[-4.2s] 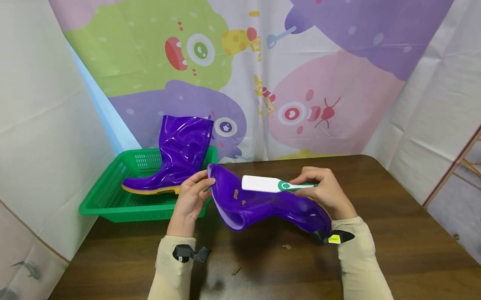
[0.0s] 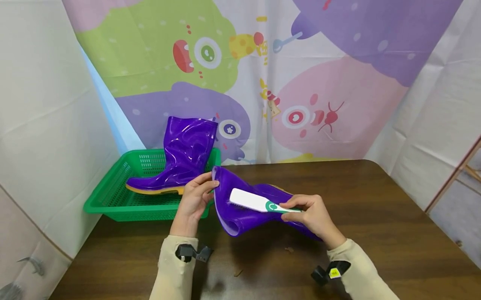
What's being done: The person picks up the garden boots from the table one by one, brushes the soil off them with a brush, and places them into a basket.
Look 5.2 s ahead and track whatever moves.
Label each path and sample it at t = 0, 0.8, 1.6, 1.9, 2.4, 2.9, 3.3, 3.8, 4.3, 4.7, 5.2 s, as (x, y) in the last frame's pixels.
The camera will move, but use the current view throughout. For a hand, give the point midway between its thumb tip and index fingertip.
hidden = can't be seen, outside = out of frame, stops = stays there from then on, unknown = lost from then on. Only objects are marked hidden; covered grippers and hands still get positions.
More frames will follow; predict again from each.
white and green brush: (264, 204) (265, 202) (274, 196) (265, 204) (280, 198) (274, 202) (285, 198) (286, 191) (286, 195) (296, 192) (318, 180)
right hand: (276, 208) (279, 206) (285, 203) (278, 208) (290, 202) (286, 206) (295, 201) (295, 197) (293, 199) (303, 196) (323, 187)

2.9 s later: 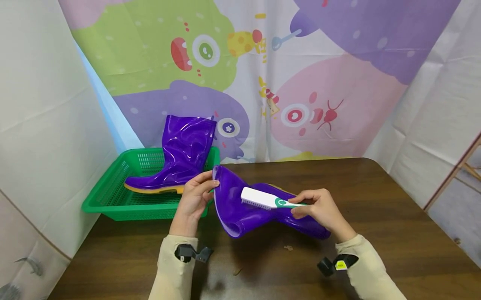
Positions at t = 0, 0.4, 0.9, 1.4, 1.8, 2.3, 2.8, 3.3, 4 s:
white and green brush: (274, 201) (284, 196) (285, 190) (285, 194) (295, 191) (317, 179) (295, 202) (315, 197) (334, 204)
right hand: (286, 204) (294, 200) (294, 195) (292, 198) (302, 194) (323, 186) (305, 205) (323, 203) (341, 209)

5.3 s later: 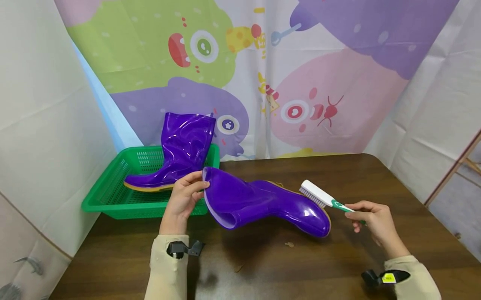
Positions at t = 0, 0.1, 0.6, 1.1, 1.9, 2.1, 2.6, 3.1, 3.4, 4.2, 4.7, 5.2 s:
purple rubber boot: (262, 200) (262, 200) (262, 200) (260, 203) (253, 208) stops
white and green brush: (331, 201) (334, 201) (328, 197) (313, 183) (282, 177) (281, 183) (286, 183) (297, 184) (285, 182) (296, 184) (302, 177) (295, 185)
left hand: (206, 178) (206, 178) (206, 178) (204, 180) (196, 188) stops
right hand: (336, 207) (338, 209) (334, 203) (320, 190) (290, 183) (287, 187) (294, 188) (302, 186) (294, 186) (304, 187) (308, 183) (303, 189)

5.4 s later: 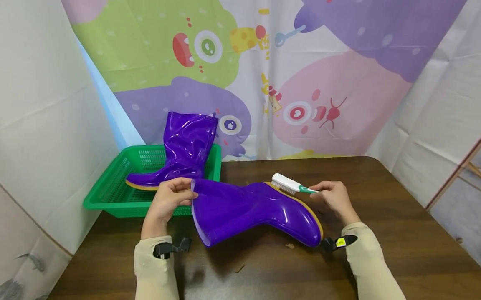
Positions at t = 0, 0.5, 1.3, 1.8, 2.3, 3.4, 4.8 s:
purple rubber boot: (253, 208) (253, 207) (253, 207) (253, 208) (253, 208) (257, 205) (275, 181)
white and green brush: (298, 187) (303, 179) (297, 186) (295, 181) (297, 187) (306, 179) (322, 168)
left hand: (196, 187) (196, 187) (196, 187) (197, 187) (197, 188) (210, 182) (270, 120)
right hand: (305, 191) (309, 185) (304, 191) (300, 187) (302, 192) (311, 184) (327, 176)

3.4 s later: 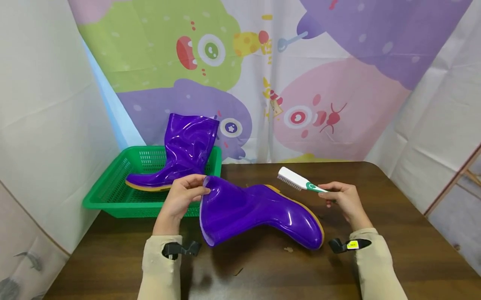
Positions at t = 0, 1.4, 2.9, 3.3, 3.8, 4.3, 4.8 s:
purple rubber boot: (256, 208) (276, 184) (284, 181) (292, 192) (271, 201) (259, 202) (252, 206)
white and green brush: (305, 183) (322, 173) (328, 171) (329, 171) (324, 173) (317, 175) (308, 176)
left hand: (210, 184) (271, 123) (287, 129) (291, 146) (263, 169) (230, 188) (211, 194)
right hand: (311, 188) (327, 180) (332, 178) (333, 178) (328, 180) (322, 181) (314, 183)

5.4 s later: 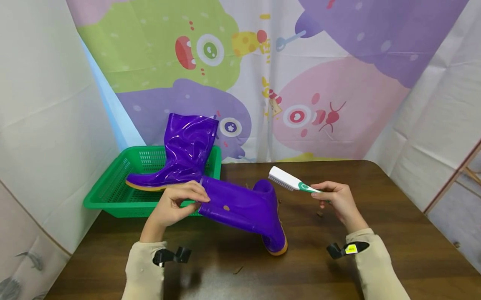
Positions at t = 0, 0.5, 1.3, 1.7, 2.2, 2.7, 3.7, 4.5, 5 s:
purple rubber boot: (247, 209) (247, 208) (249, 206) (250, 206) (236, 208) (228, 212) (223, 213) stops
white and green brush: (298, 184) (293, 188) (291, 188) (288, 189) (281, 194) (277, 208) (281, 240) (304, 217) (291, 226)
left hand: (204, 202) (206, 199) (209, 196) (207, 203) (188, 199) (178, 201) (172, 204) stops
right hand: (304, 188) (300, 191) (300, 193) (297, 194) (291, 198) (287, 211) (290, 240) (310, 222) (298, 229)

